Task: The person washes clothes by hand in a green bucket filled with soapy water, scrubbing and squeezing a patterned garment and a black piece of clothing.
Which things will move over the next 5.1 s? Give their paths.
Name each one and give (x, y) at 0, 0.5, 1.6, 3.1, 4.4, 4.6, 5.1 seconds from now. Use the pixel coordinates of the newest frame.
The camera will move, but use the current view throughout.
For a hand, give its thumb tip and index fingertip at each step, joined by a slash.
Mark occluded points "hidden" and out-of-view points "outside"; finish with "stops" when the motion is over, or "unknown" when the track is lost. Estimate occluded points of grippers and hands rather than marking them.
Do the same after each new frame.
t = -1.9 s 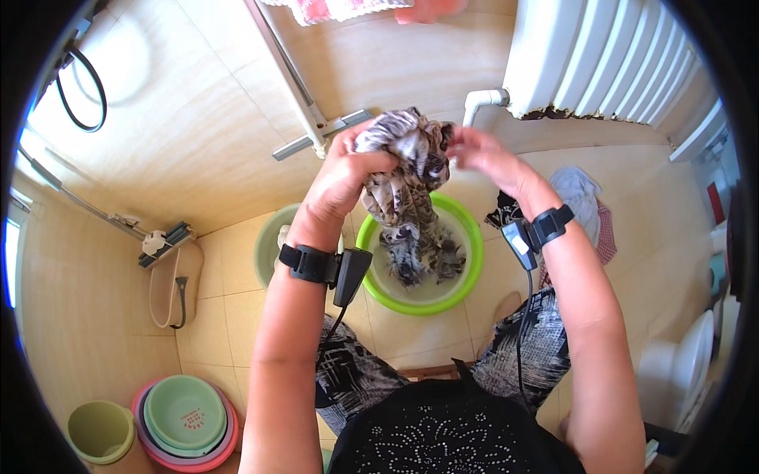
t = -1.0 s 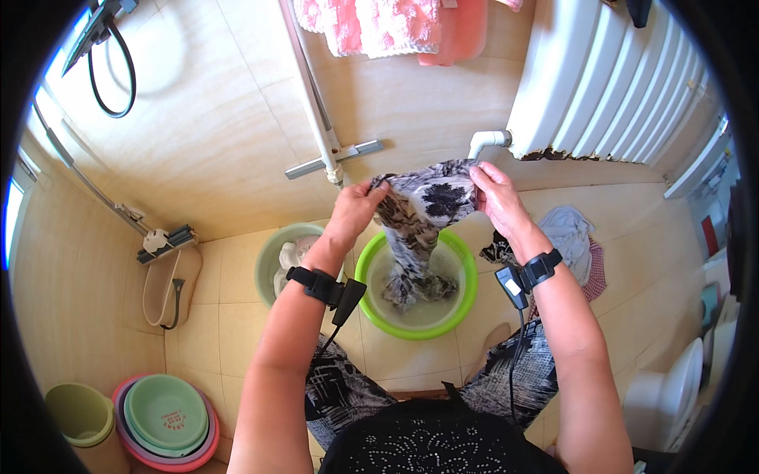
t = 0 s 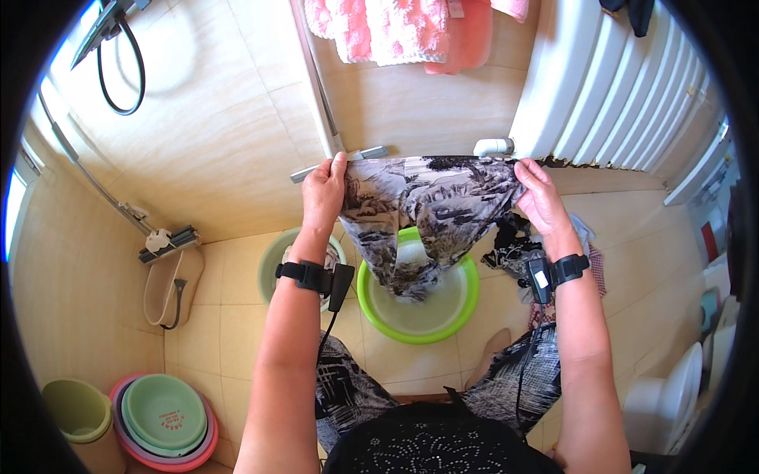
black, grey and lilac patterned garment: (425, 213) (426, 238) (428, 295) (407, 269) (417, 286) (405, 287) (414, 286)
left hand: (339, 153)/(346, 165) (374, 177)/(367, 173) (420, 294)/(399, 287) (406, 241)/(417, 240) (429, 268)/(446, 272) (424, 272)/(441, 275) (430, 272)/(448, 279)
right hand: (517, 165)/(513, 163) (471, 216)/(474, 208) (425, 295)/(420, 278) (412, 259)/(429, 270) (431, 257)/(440, 260) (415, 275)/(424, 278) (427, 265)/(436, 270)

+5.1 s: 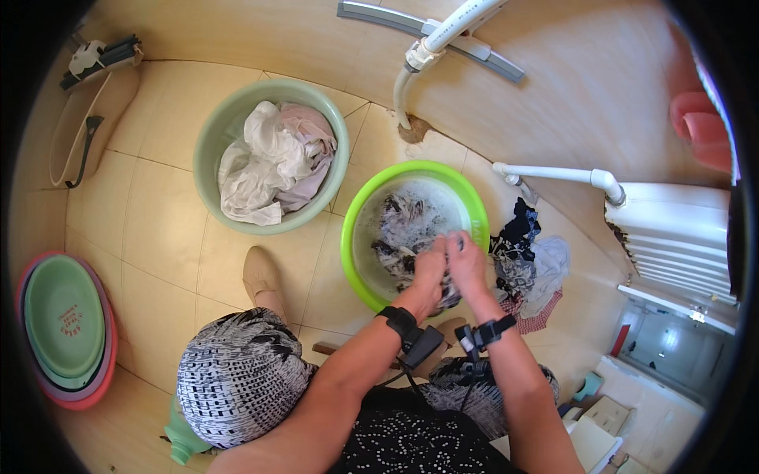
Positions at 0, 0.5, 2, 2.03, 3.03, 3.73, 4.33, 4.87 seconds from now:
black, grey and lilac patterned garment: (412, 239) (426, 254) (400, 231) (402, 230) (400, 231) (404, 237) (399, 238) (417, 255)
left hand: (440, 234)/(451, 250) (404, 216)/(392, 211) (438, 225)/(456, 236) (443, 226)/(460, 236) (432, 215)/(454, 236) (429, 218)/(448, 240) (432, 219)/(447, 238) (405, 242)/(398, 221)
right hand: (449, 233)/(451, 240) (457, 235)/(468, 224) (435, 246)/(440, 241) (446, 238)/(451, 235) (446, 234)/(452, 232) (450, 231)/(455, 228) (444, 235)/(450, 232) (430, 246)/(433, 225)

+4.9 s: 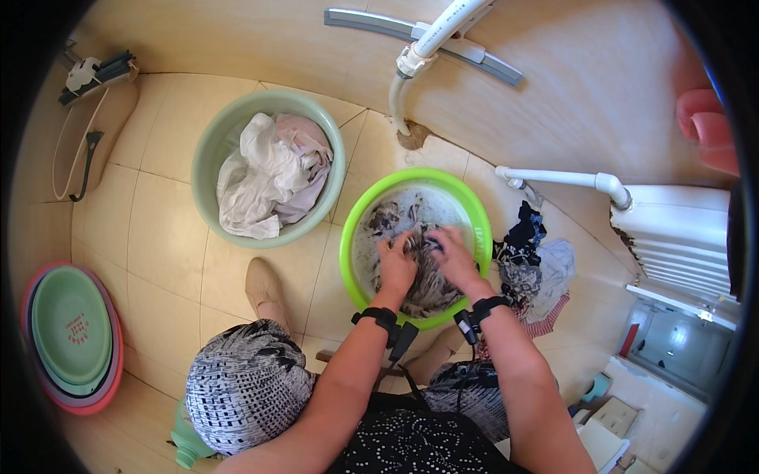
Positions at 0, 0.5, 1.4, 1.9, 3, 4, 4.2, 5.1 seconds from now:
black, grey and lilac patterned garment: (423, 263) (424, 258) (403, 257) (414, 269) (440, 292) (405, 280) (405, 279) (461, 260)
left hand: (412, 250)/(404, 228) (404, 246)/(393, 238) (438, 236)/(455, 250) (437, 230)/(458, 242) (486, 288)/(490, 277) (479, 286)/(464, 283) (480, 289)/(464, 283) (389, 203)/(386, 184)
right hand: (437, 254)/(440, 232) (438, 251)/(441, 240) (443, 259)/(451, 252) (457, 235)/(462, 235) (473, 241)/(467, 253) (456, 227)/(461, 253) (458, 230)/(461, 252) (560, 273)/(560, 262)

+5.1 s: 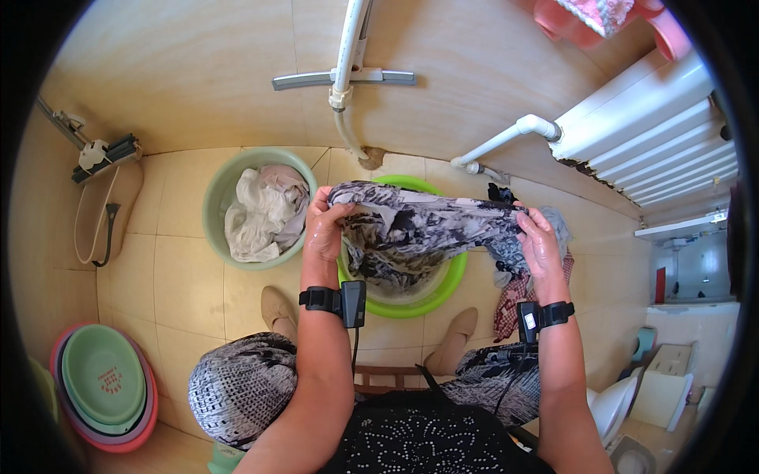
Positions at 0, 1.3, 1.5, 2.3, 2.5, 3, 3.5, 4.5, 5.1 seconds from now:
black, grey and lilac patterned garment: (421, 231) (438, 240) (445, 237) (470, 231) (464, 232) (532, 148) (439, 191) (469, 201) (496, 177)
left hand: (349, 203)/(343, 191) (404, 264)/(394, 246) (383, 237)/(368, 216) (418, 222)/(406, 174) (439, 198)/(446, 166) (598, 89)/(605, 81) (397, 158)/(394, 138) (467, 242)/(461, 190) (455, 184)/(453, 164)
right hand: (518, 215)/(515, 206) (502, 195)/(503, 194) (541, 213)/(546, 200) (565, 196)/(566, 179) (545, 196)/(546, 174) (448, 252)/(428, 199) (471, 191)/(477, 168) (503, 187)/(514, 151) (590, 178)/(594, 157)

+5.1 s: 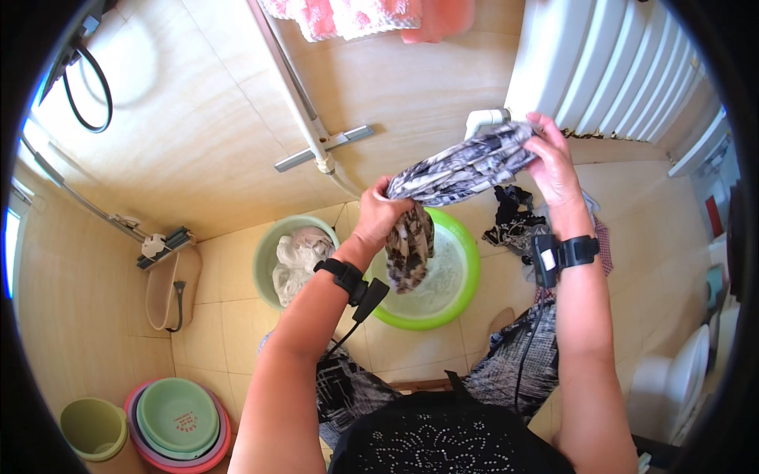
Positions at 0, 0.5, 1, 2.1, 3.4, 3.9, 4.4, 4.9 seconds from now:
black, grey and lilac patterned garment: (436, 184) (436, 188) (428, 194) (431, 198) (432, 227) (420, 230) (395, 217) (419, 175)
left hand: (412, 202)/(408, 187) (430, 164)/(423, 140) (425, 155)/(421, 146) (436, 244)/(422, 230) (430, 258)/(424, 244) (393, 239)/(390, 225) (383, 177)/(411, 185) (404, 158)/(397, 146)
right hand: (521, 143)/(520, 121) (425, 226)/(434, 148) (418, 206)/(414, 181) (420, 201)/(418, 197) (424, 191)/(423, 186) (413, 207)/(425, 203) (409, 229)/(400, 219) (448, 156)/(442, 157)

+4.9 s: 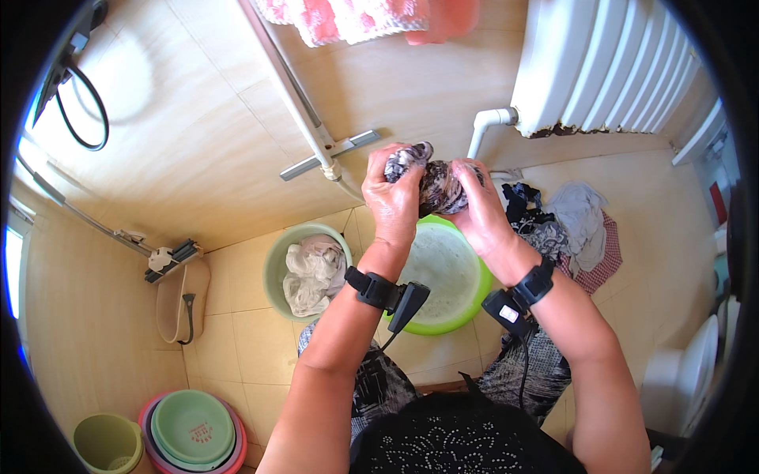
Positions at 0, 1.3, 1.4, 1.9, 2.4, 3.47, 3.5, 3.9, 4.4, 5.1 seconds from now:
black, grey and lilac patterned garment: (432, 184) (418, 287) (418, 287) (423, 240) (407, 219) (512, 168) (517, 176) (508, 204) (498, 202) (498, 202)
left hand: (416, 166)/(408, 154) (454, 335)/(451, 328) (455, 332)/(451, 324) (417, 242)/(415, 217) (412, 233)/(396, 195) (490, 163)/(485, 168) (487, 173)/(484, 178) (489, 214)/(489, 216) (494, 228)/(494, 231) (500, 240)/(503, 243)
right hand: (460, 163)/(453, 163) (409, 290)/(406, 288) (408, 289)/(407, 287) (443, 195)/(442, 199) (437, 163)/(427, 178) (522, 180)/(515, 169) (524, 186)/(517, 175) (503, 213)/(516, 199) (510, 228)/(514, 214) (564, 228)/(564, 224)

